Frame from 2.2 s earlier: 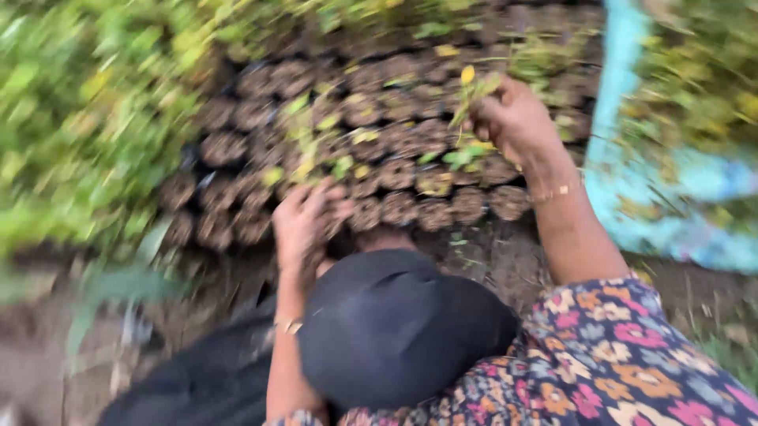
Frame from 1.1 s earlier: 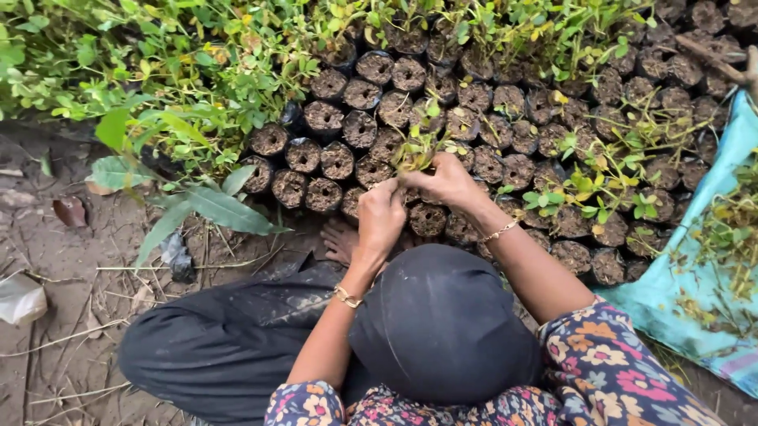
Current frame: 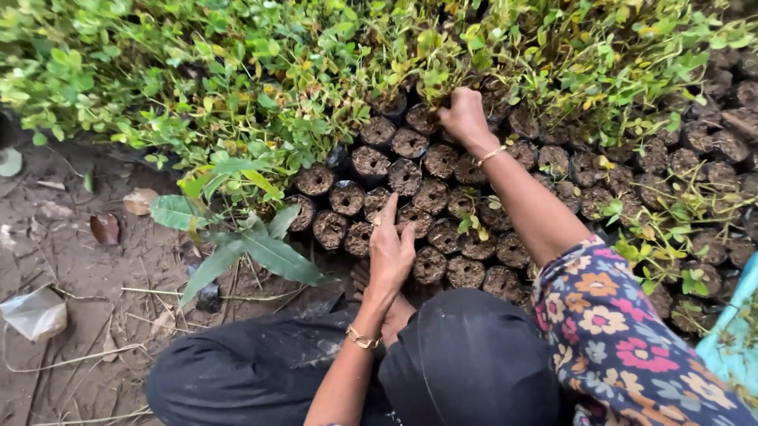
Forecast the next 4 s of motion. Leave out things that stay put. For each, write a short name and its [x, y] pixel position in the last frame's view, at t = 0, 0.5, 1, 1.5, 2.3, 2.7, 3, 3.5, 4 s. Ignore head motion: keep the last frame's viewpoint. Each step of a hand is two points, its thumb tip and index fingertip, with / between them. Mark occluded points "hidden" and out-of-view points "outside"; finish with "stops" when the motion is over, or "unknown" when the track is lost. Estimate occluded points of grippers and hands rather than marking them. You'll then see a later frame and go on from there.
bunch of green plant cuttings: [438, 76] [442, 84] [435, 101] [465, 100] hidden hidden hidden hidden hidden
bunch of leafy green cuttings: hidden hidden hidden hidden [617, 175] [470, 188] [445, 181] [372, 185] [435, 191]
left hand: [412, 230]/[395, 197] [415, 227]/[399, 192] [430, 228]/[414, 195] [450, 241]/[440, 211] [490, 264]/[499, 253] [443, 246]/[444, 243] [422, 232]/[425, 228] [395, 227]/[399, 219] [426, 233]/[427, 223]
right hand: [442, 109]/[451, 111] [444, 120]/[449, 122] [430, 128]/[452, 114] [474, 138]/[477, 143] [594, 231]/[585, 232] [462, 231]/[458, 234] [508, 186]/[509, 178] [490, 168]/[490, 167] [458, 215]/[467, 206]

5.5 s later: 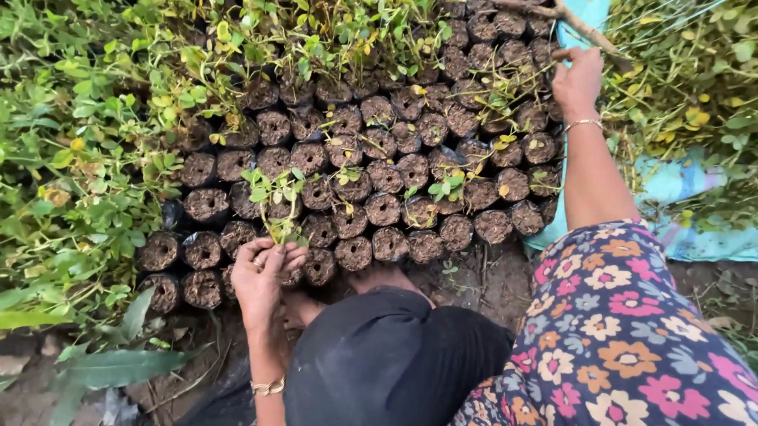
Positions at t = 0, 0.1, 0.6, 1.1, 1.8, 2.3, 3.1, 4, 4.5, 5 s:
bunch of leafy green cuttings: [277, 201] [281, 200] [278, 192] [284, 199] [274, 189] [259, 185] [262, 206] [262, 195] [285, 190] [258, 137]
left hand: [276, 248]/[269, 243] [278, 248]/[273, 242] [271, 244]/[265, 237] [274, 251]/[271, 244] [272, 241]/[264, 235] [261, 245]/[256, 238] [260, 253]/[258, 243] [268, 250]/[264, 241] [286, 249]/[282, 239] [275, 255]/[245, 234]
right hand: [565, 67]/[555, 60] [547, 67]/[545, 68] [534, 80]/[534, 79] [497, 108]/[474, 114] [407, 180]/[405, 168] [341, 206]/[338, 201] [295, 207]/[292, 205] [301, 254]/[292, 241] [296, 234]/[293, 223] [249, 171]/[264, 181]

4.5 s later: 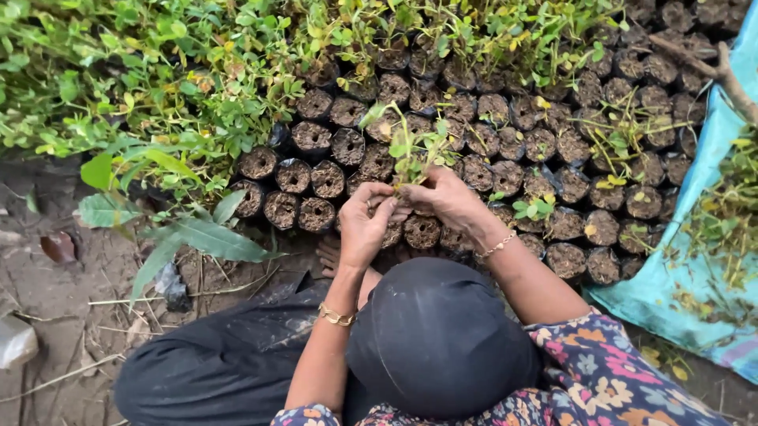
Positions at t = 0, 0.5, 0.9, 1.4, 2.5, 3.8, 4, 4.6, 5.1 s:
bunch of leafy green cuttings: [411, 148] [412, 92] [403, 45] [391, 63] hidden hidden hidden hidden hidden
thin-stemmed bunch of cuttings: hidden hidden hidden hidden hidden hidden [502, 154] [422, 183] [432, 175]
left hand: [392, 201]/[391, 191] [380, 203]/[359, 176] [361, 201]/[339, 174] [364, 195]/[344, 168] [389, 201]/[382, 175] [396, 208]/[399, 190] [400, 208]/[404, 194] [397, 209]/[409, 205] [407, 217]/[409, 199]
right hand: [405, 192]/[402, 182] [391, 119]/[398, 134] [386, 84]/[400, 93] [387, 103]/[402, 83] [752, 203]/outside [524, 179]/[525, 169] [496, 179]/[492, 170] [419, 189]/[418, 187] [430, 177]/[435, 179]

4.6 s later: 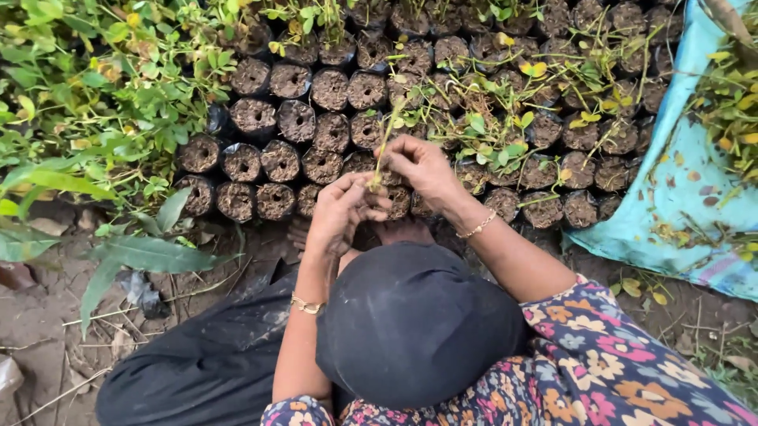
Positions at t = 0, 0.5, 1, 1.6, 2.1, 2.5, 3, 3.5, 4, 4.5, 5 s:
loose handful of tangled cuttings: [486, 118] [486, 118] [486, 118] [486, 118] [486, 118] [486, 118] [486, 118] [486, 118] [475, 101] [488, 97] [494, 122]
thin-stemmed bunch of cuttings: [385, 148] [393, 138] [393, 137] [367, 164] [367, 160] [381, 157] [381, 157] [383, 154] [372, 145] [355, 135] [390, 137]
left hand: [363, 180]/[375, 173] [373, 188]/[372, 168] [339, 175]/[343, 159] [325, 171]/[340, 142] [325, 172]/[337, 159] [335, 174]/[345, 160] [339, 176]/[348, 163] [342, 177]/[348, 165] [338, 178]/[342, 161] [340, 180]/[343, 173] [374, 187]/[375, 176]
right hand: [382, 155]/[380, 154] [392, 141]/[398, 142] [387, 146]/[387, 150] [387, 182]/[377, 188] [403, 166]/[383, 162] [405, 169]/[396, 146] [415, 151]/[411, 137] [446, 123]/[443, 119] [463, 131]/[465, 125] [474, 114]/[476, 110] [396, 151]/[396, 144]

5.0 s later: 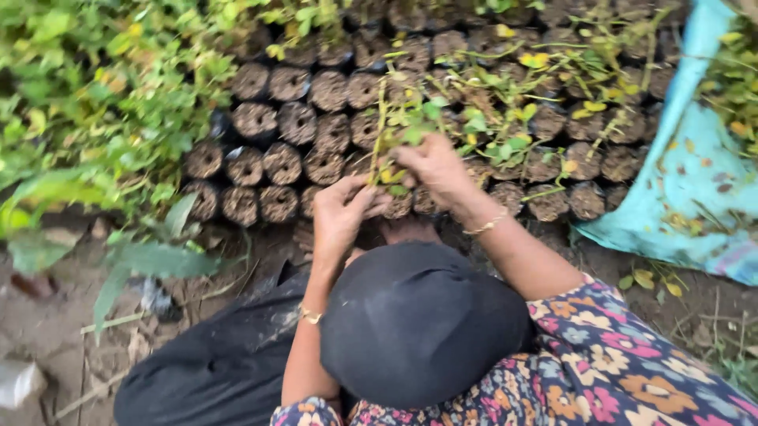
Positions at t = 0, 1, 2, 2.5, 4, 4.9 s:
thin-stemmed bunch of cuttings: [385, 140] [311, 135] [334, 135] [341, 135] [376, 12] hidden
left hand: [370, 190]/[371, 179] [321, 179]/[319, 170] [322, 177]/[320, 165] [321, 184]/[320, 174] [359, 179]/[344, 153] [364, 181]/[363, 169]
right hand: [391, 154]/[390, 147] [384, 109]/[388, 102] [374, 149]/[376, 154] [362, 110]/[356, 69] [375, 41]/[376, 35] [428, 55]/[417, 28]

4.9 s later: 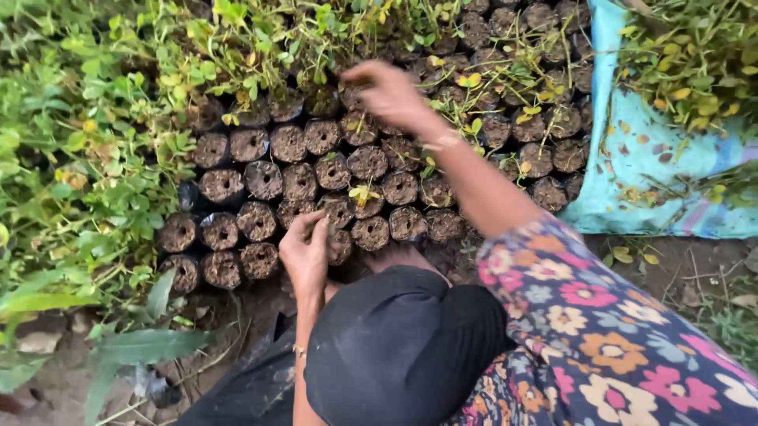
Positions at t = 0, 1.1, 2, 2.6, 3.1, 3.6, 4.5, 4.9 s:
small bunch of leafy sprigs: hidden [353, 195] [270, 210] [318, 209] [314, 207] [303, 201] [286, 209] [288, 202]
left hand: [326, 224]/[323, 213] [345, 215]/[339, 198] [288, 231]/[283, 221] [331, 226]/[327, 221] [323, 230]/[323, 227] [318, 225]/[316, 219] [305, 230]/[302, 225] [306, 229]/[303, 225]
right hand: [361, 96]/[346, 74] [381, 194]/[377, 193] [484, 80]/[486, 74] [333, 191]/[343, 189] [391, 107]/[377, 97] [431, 90]/[434, 87] [303, 210]/[311, 204] [304, 212]/[315, 200]

